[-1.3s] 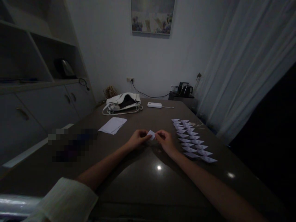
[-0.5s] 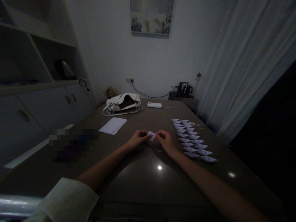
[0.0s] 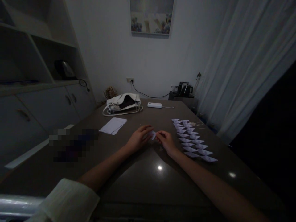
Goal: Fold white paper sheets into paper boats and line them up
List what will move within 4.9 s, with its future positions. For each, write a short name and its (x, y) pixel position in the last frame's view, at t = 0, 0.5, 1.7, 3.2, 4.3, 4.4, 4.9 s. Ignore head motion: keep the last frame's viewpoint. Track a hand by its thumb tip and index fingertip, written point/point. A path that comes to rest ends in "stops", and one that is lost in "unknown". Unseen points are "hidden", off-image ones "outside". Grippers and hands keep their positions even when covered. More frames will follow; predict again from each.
left hand: (152, 136)/(154, 129) (153, 139)/(154, 128) (153, 139)/(156, 133) (153, 135)/(154, 137) (153, 136)/(154, 140) (153, 135)/(154, 140) (152, 134)/(152, 140)

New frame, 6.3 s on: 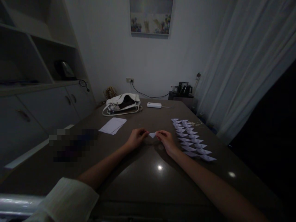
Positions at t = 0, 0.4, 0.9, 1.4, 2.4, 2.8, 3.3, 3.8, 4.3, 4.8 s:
left hand: (149, 132)/(148, 136) (150, 133)/(149, 135) (150, 135)/(151, 136) (151, 136)/(150, 137) (152, 136)/(149, 141) (153, 138)/(150, 141) (151, 135)/(151, 138) stops

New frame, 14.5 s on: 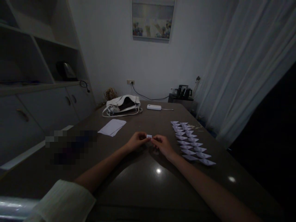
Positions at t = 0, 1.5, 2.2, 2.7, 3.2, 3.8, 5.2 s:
small folded white paper: (149, 137) (150, 138) (149, 140) (149, 140) (151, 145) (151, 140) (150, 142)
left hand: (151, 139)/(148, 141) (149, 136)/(148, 138) (152, 143)/(150, 147) (150, 136)/(147, 143) (153, 142)/(151, 149) (153, 142)/(151, 148) (151, 137)/(148, 144)
right hand: (151, 140)/(152, 141) (150, 141)/(150, 146) (147, 146)/(149, 154) (150, 139)/(150, 145) (151, 139)/(151, 145) (152, 137)/(152, 142) (147, 144)/(147, 151)

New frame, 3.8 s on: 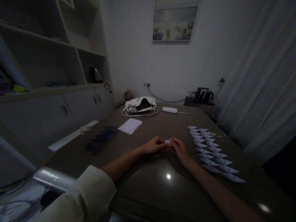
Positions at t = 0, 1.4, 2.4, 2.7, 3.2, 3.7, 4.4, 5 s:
left hand: (170, 144)/(167, 151) (168, 139)/(164, 146) (167, 140)/(168, 141) (167, 138)/(168, 140) (168, 141)/(168, 140) (168, 141)/(167, 142) (168, 141)/(167, 141) (167, 139)/(167, 139)
right hand: (169, 139)/(168, 145) (163, 146)/(163, 153) (171, 137)/(169, 145) (170, 138)/(168, 140) stops

